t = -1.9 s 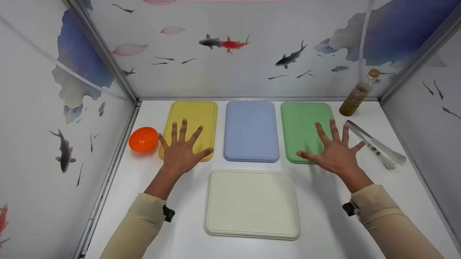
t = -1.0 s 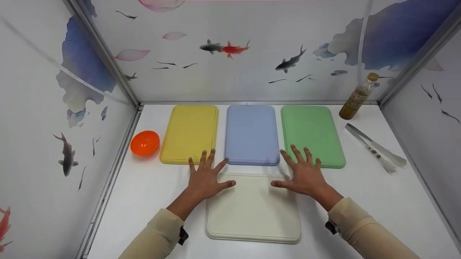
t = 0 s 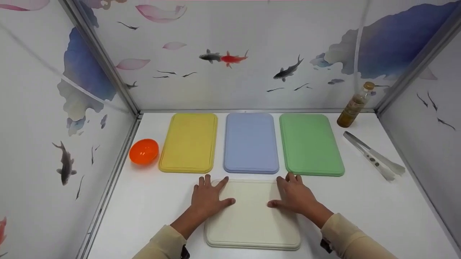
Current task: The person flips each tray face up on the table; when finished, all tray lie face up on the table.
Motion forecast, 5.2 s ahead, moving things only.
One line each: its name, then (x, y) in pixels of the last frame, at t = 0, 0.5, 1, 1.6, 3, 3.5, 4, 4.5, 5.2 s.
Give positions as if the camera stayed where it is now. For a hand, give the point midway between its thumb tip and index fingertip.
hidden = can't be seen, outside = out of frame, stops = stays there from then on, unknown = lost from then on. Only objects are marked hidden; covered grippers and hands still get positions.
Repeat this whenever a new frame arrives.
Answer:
cream tray: (252, 214) (252, 210) (249, 204) (246, 195) (250, 180) (252, 178) (257, 178) (266, 179) (269, 179)
left hand: (235, 187) (232, 182) (226, 171) (226, 158) (245, 136) (255, 134) (262, 138) (268, 145) (268, 165)
right hand: (276, 192) (276, 188) (276, 184) (274, 180) (262, 176) (261, 172) (265, 140) (265, 132) (269, 133)

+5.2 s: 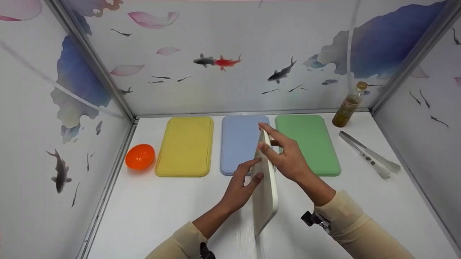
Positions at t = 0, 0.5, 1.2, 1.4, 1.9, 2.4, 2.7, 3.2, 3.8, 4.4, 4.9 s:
cream tray: (264, 181) (269, 181) (264, 178) (261, 178) (254, 182) (254, 193) (252, 200) (252, 208) stops
left hand: (264, 167) (263, 172) (254, 164) (251, 164) (241, 164) (242, 176) (241, 185) (241, 193) stops
right hand: (263, 136) (269, 135) (283, 130) (284, 134) (281, 146) (284, 168) (283, 178) (282, 187) stops

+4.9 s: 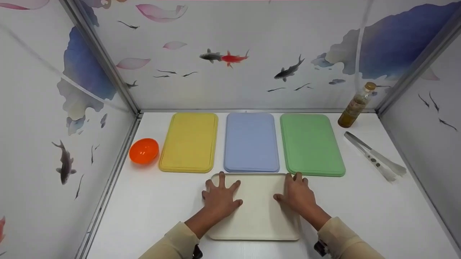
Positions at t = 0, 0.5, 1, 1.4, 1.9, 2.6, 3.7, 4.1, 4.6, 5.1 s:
yellow tray: (189, 142) (189, 142) (189, 142) (189, 142) (189, 142) (189, 141) (188, 129) (190, 126) (193, 123) (199, 120)
left hand: (244, 191) (243, 191) (227, 167) (196, 152) (180, 153) (180, 152) (179, 134) (183, 132) (189, 130) (193, 130)
right hand: (285, 186) (285, 186) (266, 167) (231, 156) (211, 160) (209, 162) (203, 162) (203, 157) (198, 141) (196, 121)

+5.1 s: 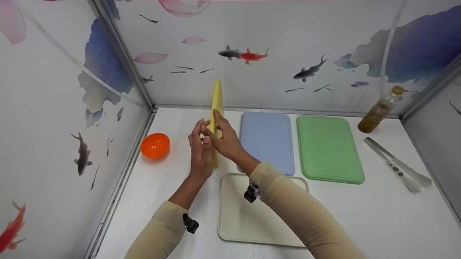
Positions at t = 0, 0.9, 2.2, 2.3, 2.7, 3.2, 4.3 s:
yellow tray: (217, 119) (223, 120) (219, 115) (217, 114) (214, 118) (213, 125) (206, 138)
left hand: (210, 129) (223, 138) (221, 136) (219, 136) (213, 136) (210, 137) (209, 152)
right hand: (213, 119) (219, 121) (227, 123) (225, 126) (225, 134) (226, 141) (219, 153)

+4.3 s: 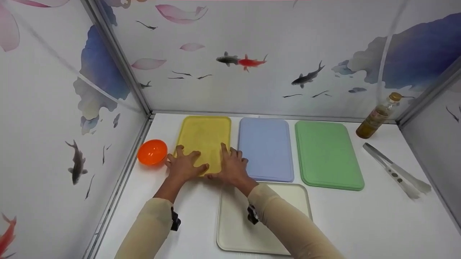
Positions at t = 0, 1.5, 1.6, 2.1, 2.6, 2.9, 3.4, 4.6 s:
left hand: (207, 159) (205, 164) (207, 161) (233, 153) (250, 158) (252, 160) (254, 159) (253, 151)
right hand: (218, 159) (223, 161) (229, 158) (260, 154) (279, 160) (280, 163) (281, 161) (278, 158)

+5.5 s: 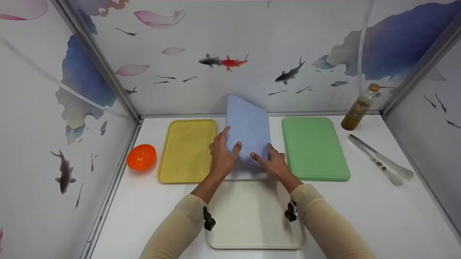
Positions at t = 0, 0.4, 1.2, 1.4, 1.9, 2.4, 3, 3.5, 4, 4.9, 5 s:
blue tray: (248, 130) (248, 126) (245, 124) (246, 124) (249, 124) (252, 121) (256, 122) (258, 122) (260, 122) (252, 118) (251, 118)
left hand: (239, 136) (242, 130) (243, 128) (244, 128) (249, 127) (253, 125) (251, 127) (262, 141) (263, 146) (252, 143) (251, 142)
right hand: (265, 149) (263, 147) (259, 144) (259, 145) (259, 135) (256, 119) (257, 121) (258, 120) (267, 118) stops

